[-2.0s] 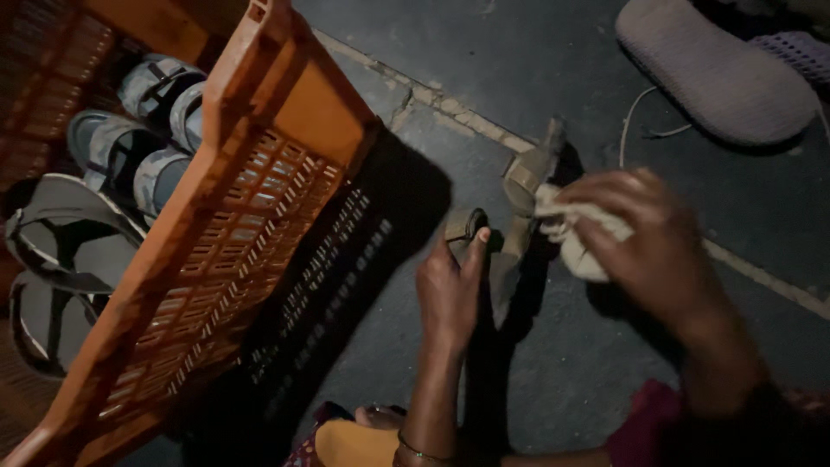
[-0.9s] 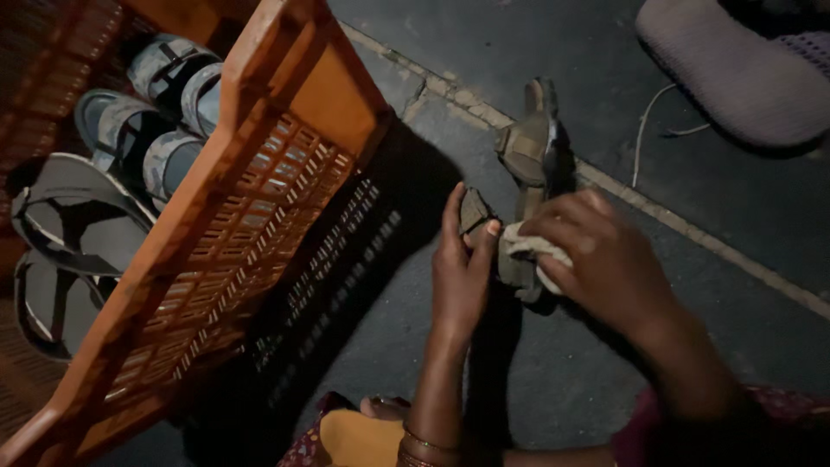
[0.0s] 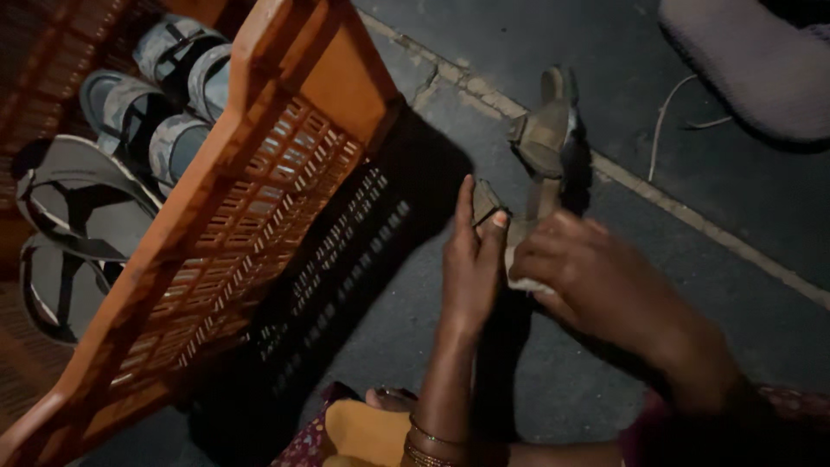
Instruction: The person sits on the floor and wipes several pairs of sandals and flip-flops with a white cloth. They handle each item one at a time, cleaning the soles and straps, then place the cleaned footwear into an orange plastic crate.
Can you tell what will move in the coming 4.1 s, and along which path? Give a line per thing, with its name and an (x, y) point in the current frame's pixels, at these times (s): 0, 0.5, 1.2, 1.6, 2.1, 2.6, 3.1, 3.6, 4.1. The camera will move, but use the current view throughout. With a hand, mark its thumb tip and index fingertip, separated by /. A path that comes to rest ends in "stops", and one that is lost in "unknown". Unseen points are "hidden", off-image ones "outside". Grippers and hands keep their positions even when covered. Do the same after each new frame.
olive-green strap sandal: (541, 182) (536, 182) (543, 176) (543, 180) (551, 204) (559, 201) (555, 200) (552, 165) (546, 169)
white cloth: (524, 270) (549, 206) (617, 176) (632, 155) (594, 165) (540, 217) (598, 193) (614, 222) (611, 251)
left hand: (502, 217)/(467, 178) (498, 216)/(469, 177) (555, 272)/(487, 175) (503, 225)/(496, 188) (505, 239)/(512, 207) (497, 242)/(501, 206) (507, 237)/(509, 203) (562, 259)/(590, 212) (554, 275)/(569, 248)
right hand: (532, 295)/(516, 271) (553, 204)/(549, 180) (647, 150)/(631, 130) (656, 154)/(650, 111) (587, 194)/(594, 143) (550, 253)/(538, 218) (600, 221)/(594, 186) (602, 225)/(604, 193) (579, 253)/(589, 230)

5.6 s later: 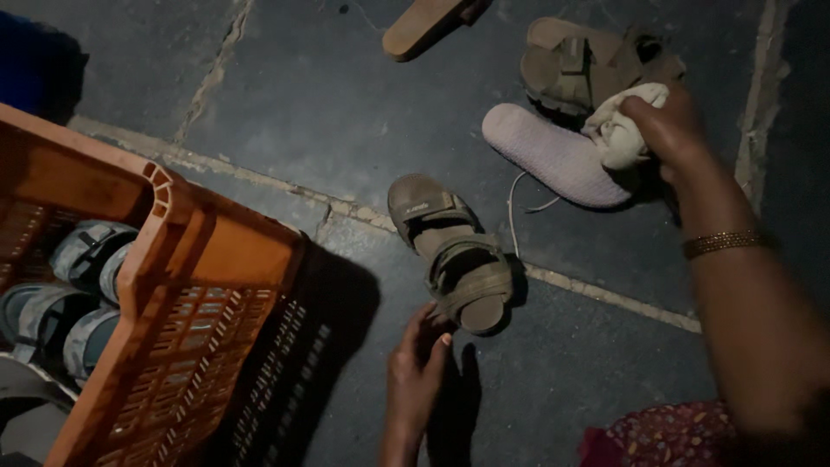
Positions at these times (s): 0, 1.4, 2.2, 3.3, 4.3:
olive-green strap sandal: (450, 253) (379, 302) (398, 305) (387, 285) (389, 285)
olive-green strap sandal: (599, 67) (451, 237) (442, 211) stops
white cloth: (624, 126) (487, 356) (466, 317) (440, 307) (442, 345)
left hand: (444, 334)/(432, 301) (358, 318)/(333, 318) (400, 335)/(393, 324) (395, 320)/(384, 301) (396, 322)/(384, 302)
right hand: (621, 102)/(641, 81) (467, 350)/(468, 307) (459, 339)/(453, 304) (446, 322)/(429, 296) (451, 364)/(424, 342)

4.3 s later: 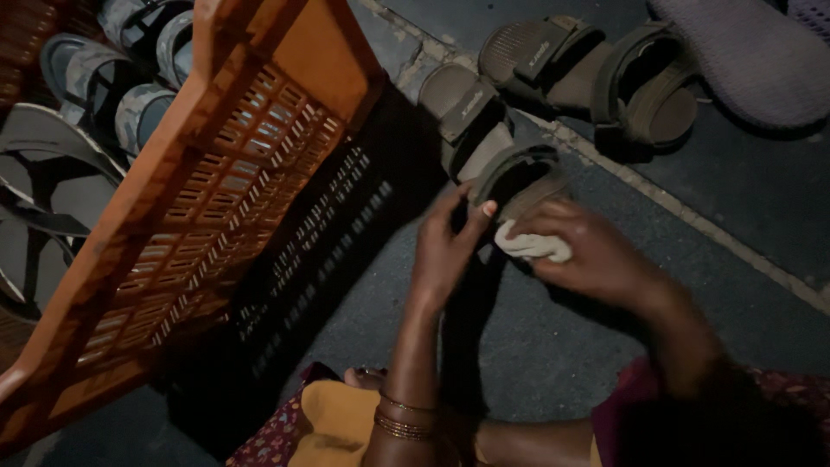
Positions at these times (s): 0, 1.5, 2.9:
white cloth: (532, 243) (568, 184) (501, 244)
left hand: (494, 202)/(477, 178) (504, 234)/(505, 190) (469, 203)/(476, 172)
right hand: (535, 266)/(511, 235) (572, 204)/(562, 169) (509, 275)/(487, 232)

